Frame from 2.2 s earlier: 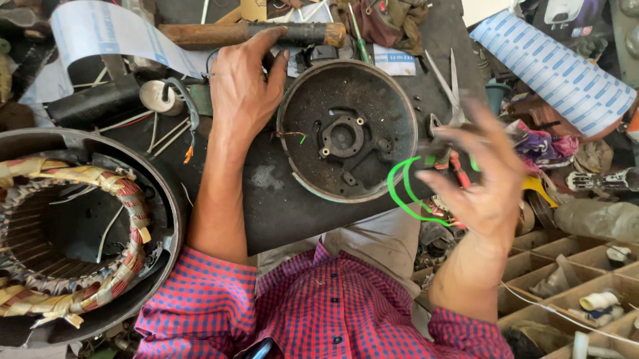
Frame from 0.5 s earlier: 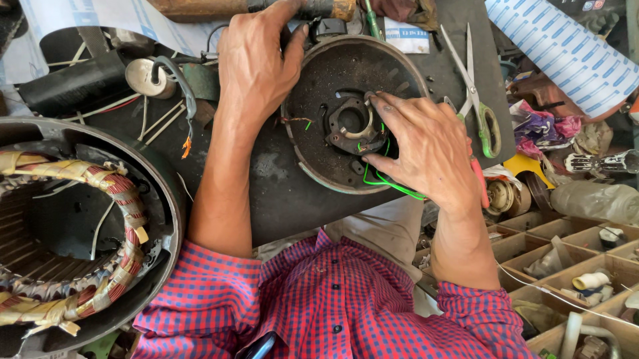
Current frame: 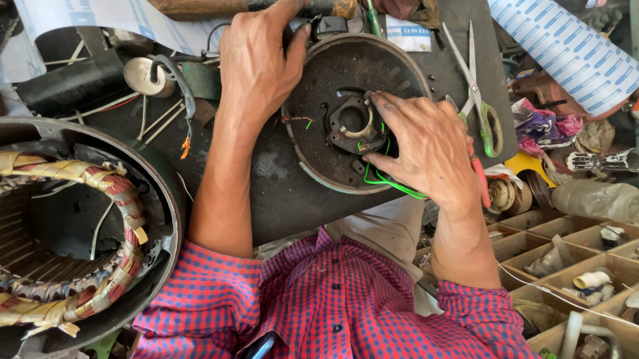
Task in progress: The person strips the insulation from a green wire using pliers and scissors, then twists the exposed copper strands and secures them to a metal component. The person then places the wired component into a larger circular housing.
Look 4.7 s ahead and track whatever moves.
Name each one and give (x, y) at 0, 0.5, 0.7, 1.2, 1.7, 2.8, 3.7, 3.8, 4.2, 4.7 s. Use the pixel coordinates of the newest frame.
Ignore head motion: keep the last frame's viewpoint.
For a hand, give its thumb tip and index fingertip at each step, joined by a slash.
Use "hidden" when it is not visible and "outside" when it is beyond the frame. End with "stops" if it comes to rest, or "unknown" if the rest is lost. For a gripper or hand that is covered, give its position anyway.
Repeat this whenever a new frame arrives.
metal ring switch plate with green wires: (355, 125) (355, 126) (354, 127) (356, 126) (358, 127) (393, 92) (388, 78) (388, 79) (384, 80) (385, 107)
left hand: (305, 27)/(304, 7) (306, 28)/(303, 4) (305, 30)/(303, 5) (305, 32)/(304, 5) (309, 30)/(307, 5) (369, 137)/(394, 35) (358, 122)/(382, 21) (364, 127)/(385, 27) (362, 130)/(381, 20) (357, 149)/(390, 53)
right hand: (370, 162)/(376, 95) (370, 162)/(380, 85) (369, 162)/(382, 82) (368, 168)/(374, 96) (378, 163)/(364, 104) (396, 138)/(409, 93) (390, 165)/(399, 150) (393, 166)/(399, 151) (377, 152)/(383, 131) (382, 162)/(386, 156)

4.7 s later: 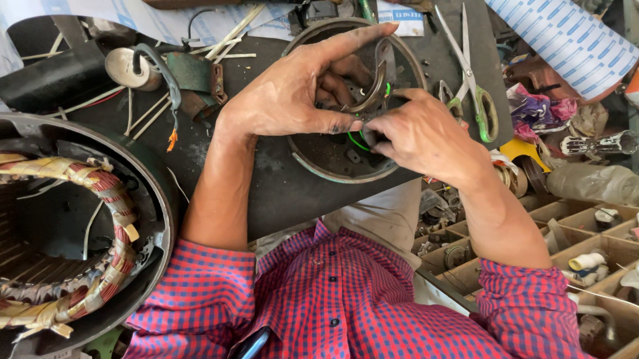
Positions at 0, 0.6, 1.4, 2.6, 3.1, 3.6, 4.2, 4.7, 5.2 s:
metal ring switch plate with green wires: (377, 88) (381, 92) (381, 95) (378, 100) (377, 99) (374, 100) (386, 104) stops
left hand: (352, 131)/(380, 29) (350, 139)/(381, 37) (351, 143)/(383, 40) (350, 143)/(389, 48) (352, 143)/(389, 47) (349, 147)/(390, 47) (356, 147)/(403, 51) stops
right hand: (377, 146)/(381, 140) (381, 141)/(383, 129) (382, 129)/(378, 127) (411, 171)/(388, 144) (409, 161)/(382, 146) (402, 160)/(394, 152) (406, 163)/(402, 141) (375, 176)/(428, 144) (383, 168)/(420, 148)

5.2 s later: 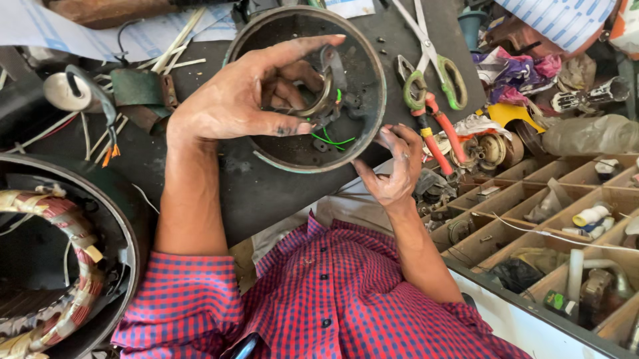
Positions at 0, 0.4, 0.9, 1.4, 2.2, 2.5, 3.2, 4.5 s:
metal ring switch plate with green wires: (329, 92) (329, 91) (330, 90) (330, 89) (334, 89) (329, 90) (331, 95) (319, 107)
left hand: (306, 137)/(337, 40) (301, 134)/(336, 41) (302, 134)/(337, 39) (304, 134)/(337, 38) (307, 133)/(340, 38) (307, 134)/(341, 41) (308, 126)/(338, 48) (300, 134)/(315, 64)
right hand: (353, 156)/(384, 130) (350, 160)/(378, 131) (351, 159)/(374, 129) (347, 163)/(363, 128) (358, 156)/(374, 115) (362, 157)/(389, 131) (373, 160)/(382, 152) (323, 152)/(335, 80)

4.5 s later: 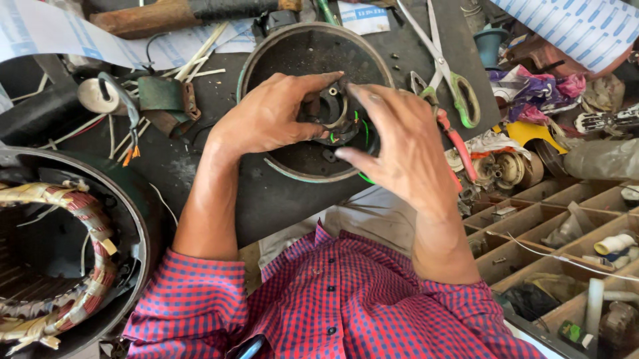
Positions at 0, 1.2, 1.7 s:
metal ring switch plate with green wires: (339, 112) (321, 115) (319, 113)
left hand: (319, 138)/(337, 70) (293, 43)/(285, 8) (292, 41)/(286, 10)
right hand: (340, 156)/(357, 86) (326, 152)/(340, 91) (326, 149)/(345, 92)

